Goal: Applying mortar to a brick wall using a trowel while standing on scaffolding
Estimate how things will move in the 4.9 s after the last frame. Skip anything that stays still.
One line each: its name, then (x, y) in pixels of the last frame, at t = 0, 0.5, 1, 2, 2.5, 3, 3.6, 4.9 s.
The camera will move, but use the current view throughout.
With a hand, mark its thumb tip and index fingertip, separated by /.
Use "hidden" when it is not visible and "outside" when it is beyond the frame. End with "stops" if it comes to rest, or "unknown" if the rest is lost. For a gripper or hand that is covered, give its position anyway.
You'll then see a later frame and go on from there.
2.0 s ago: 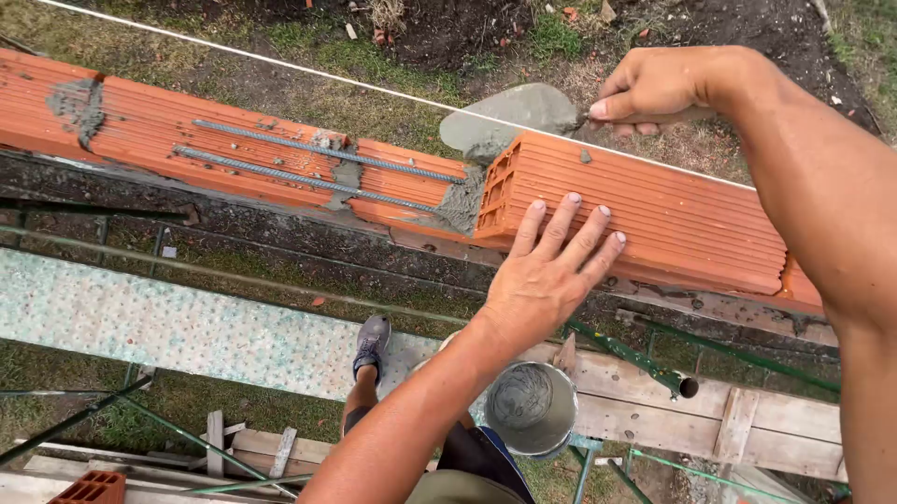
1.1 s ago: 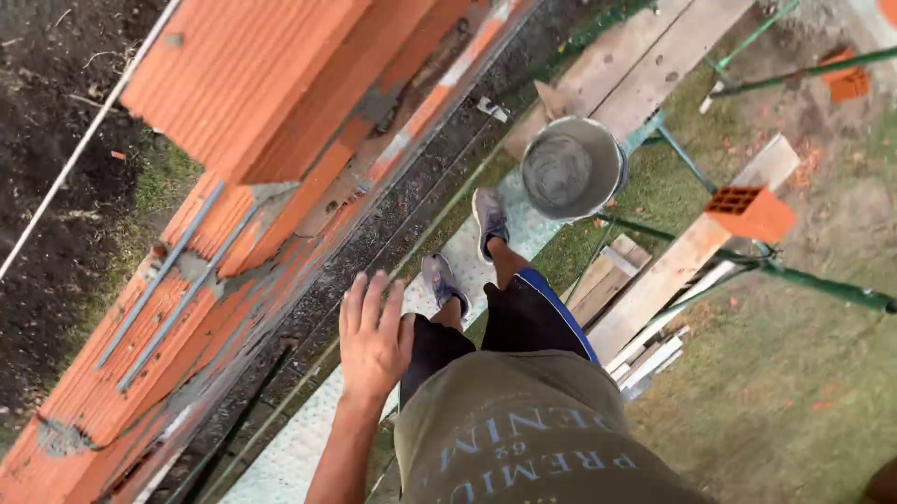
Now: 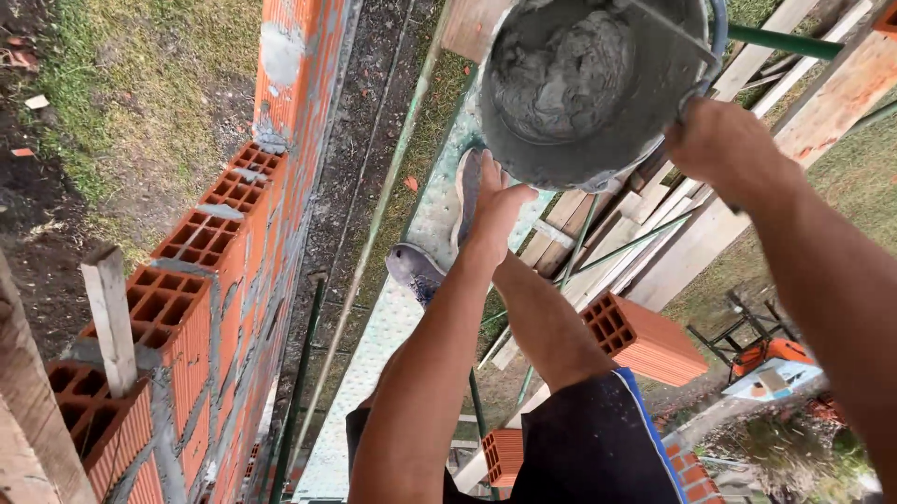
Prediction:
steel trowel with wooden handle: (698, 59) (610, 88) (621, 111) (600, 132) stops
gray mortar bucket: (596, 81) (593, 88) (591, 84) (617, 74) stops
right hand: (650, 156)/(666, 163) (590, 165)/(608, 166) (625, 179)/(621, 196) (611, 449)/(603, 431) (625, 475)/(618, 449) (798, 482)/(787, 451) (727, 458)/(737, 431) unknown

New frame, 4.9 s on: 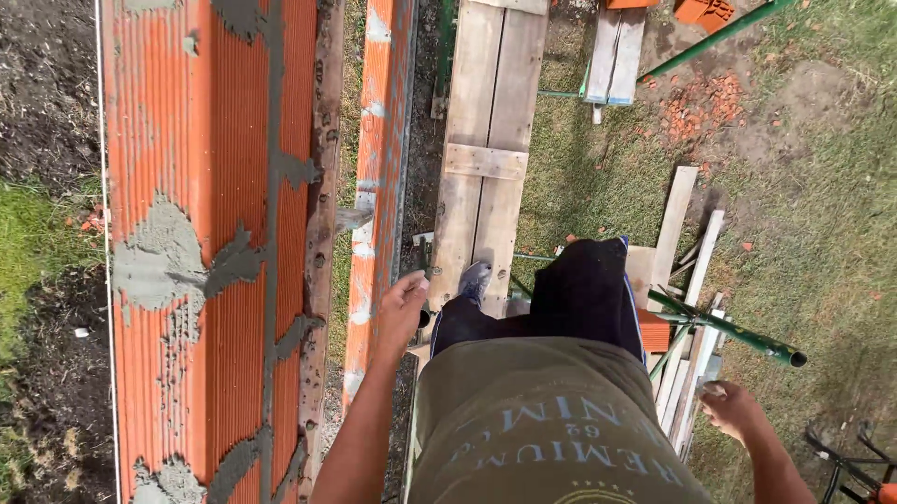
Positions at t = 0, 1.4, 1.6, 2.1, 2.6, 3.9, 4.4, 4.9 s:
cut-open plastic water jug: hidden outside outside outside outside (527, 235) (485, 389) (563, 370)
left hand: (425, 287)/(424, 276) outside outside outside unknown
right hand: (698, 391)/(699, 384) (713, 35)/(711, 41) outside/(671, 3) outside outside (506, 233)/(497, 233) (463, 397)/(453, 387) (525, 352)/(517, 352)

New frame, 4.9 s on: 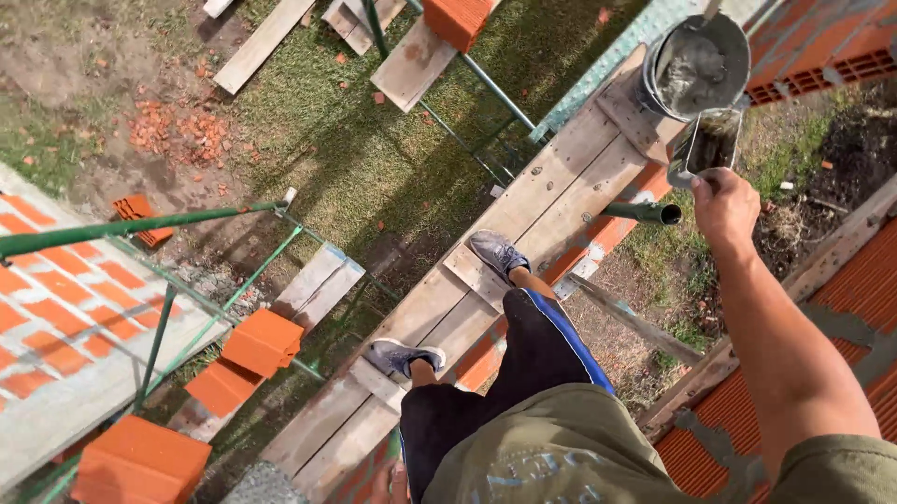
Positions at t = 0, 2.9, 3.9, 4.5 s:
cut-open plastic water jug: (705, 147) (304, 379) (304, 379) hidden
left hand: (398, 466)/(397, 458) outside (546, 309)/(547, 297) (615, 222)/(597, 209)
right hand: (698, 177)/(699, 178) (619, 309)/(615, 295) (682, 346)/(682, 329) (789, 292)/(783, 279)

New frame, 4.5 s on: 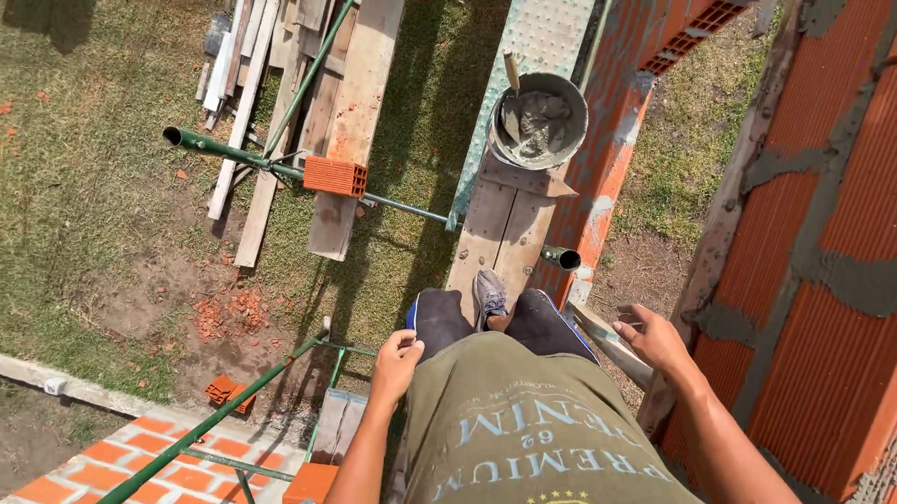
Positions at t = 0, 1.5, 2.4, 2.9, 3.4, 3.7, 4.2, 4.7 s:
left hand: (421, 345)/(414, 333) (467, 231)/(469, 231) (465, 147)/(464, 152) outside outside outside outside outside
right hand: (614, 327)/(616, 310) (677, 102)/(676, 89) outside outside outside outside outside outside

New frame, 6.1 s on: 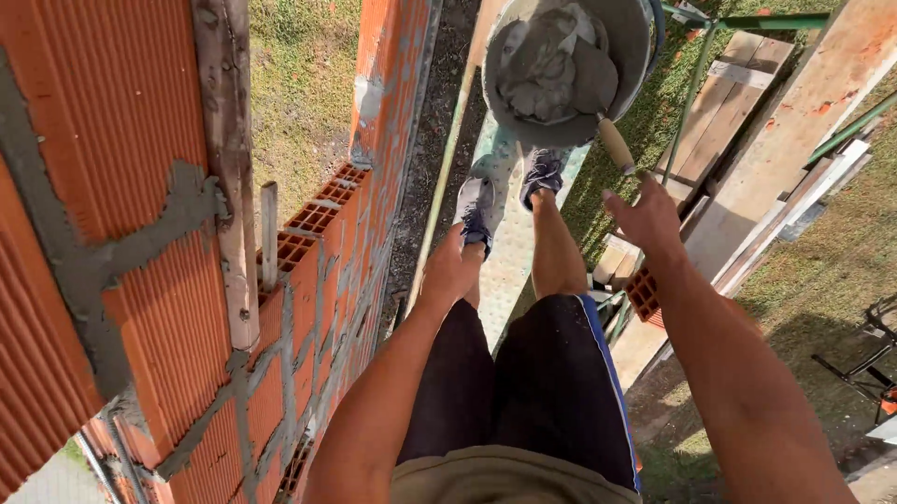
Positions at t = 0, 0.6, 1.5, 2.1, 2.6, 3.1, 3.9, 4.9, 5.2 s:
steel trowel with wooden handle: (598, 109) (639, 32) (557, 115) (573, 92) (589, 70) (618, 68) (602, 71) (554, 102) (585, 92)
gray mortar bucket: (568, 64) (573, 71) (570, 67) (578, 72) (579, 73) (571, 75) (572, 79) (572, 84) (557, 90)
left hand: (481, 250)/(460, 223) (512, 122)/(473, 111) (495, 129)/(478, 101) (505, 143)/(500, 121) (508, 141)/(497, 117) (517, 144)/(486, 125) (523, 150)/(491, 125) (523, 159)/(489, 131) (516, 152)/(487, 125)
right hand: (604, 195)/(636, 177) (646, 71)/(642, 42) (558, 125)/(561, 127) (601, 84)/(575, 92) (618, 56)/(593, 69) (623, 108)/(633, 100) (602, 121)/(605, 102) (574, 139)/(569, 121) (665, 67)/(660, 73)

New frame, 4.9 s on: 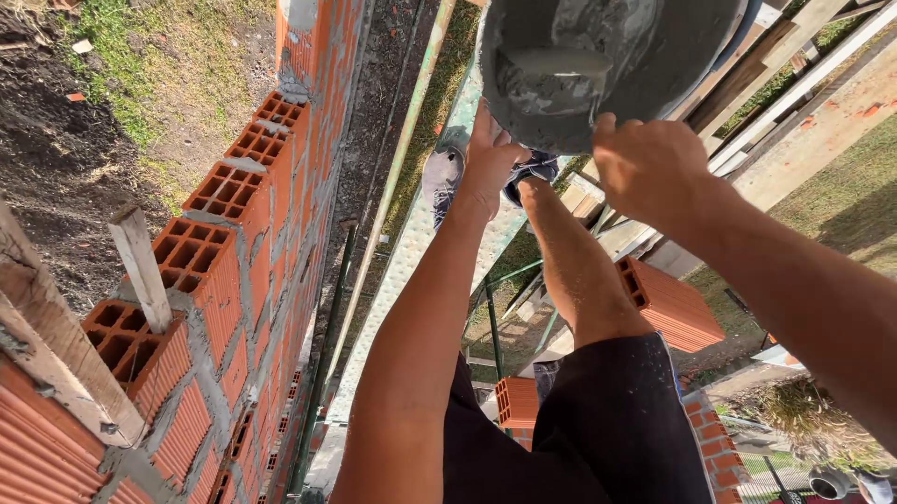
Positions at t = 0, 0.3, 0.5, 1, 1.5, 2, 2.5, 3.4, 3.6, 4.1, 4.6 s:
steel trowel with wooden handle: (591, 91) (635, 75) (661, 65) (579, 113) (662, 47) (634, 71) (676, 113) (616, 111) (701, 85) (597, 121) (647, 82)
gray mortar bucket: (610, 49) (591, 59) (589, 76) (595, 55) (599, 51) (590, 72) (593, 78) (590, 85) (592, 90) (596, 79) (583, 92)
left hand: (528, 155)/(482, 101) (522, 153)/(481, 97) (526, 145)/(479, 93) (519, 146)/(475, 85) (536, 133)/(477, 89) (532, 148)/(478, 92) (528, 149)/(483, 92) (519, 150)/(482, 89) stops
right hand: (616, 163)/(609, 125) (769, 66)/(754, 71) (675, 124)/(671, 107) (576, 131)/(565, 124) (723, 39)/(658, 40) (637, 137)/(637, 81) (701, 161)/(699, 137) (618, 163)/(633, 165) (727, 137)/(740, 115) (626, 195)/(612, 173) (659, 136)/(653, 85)

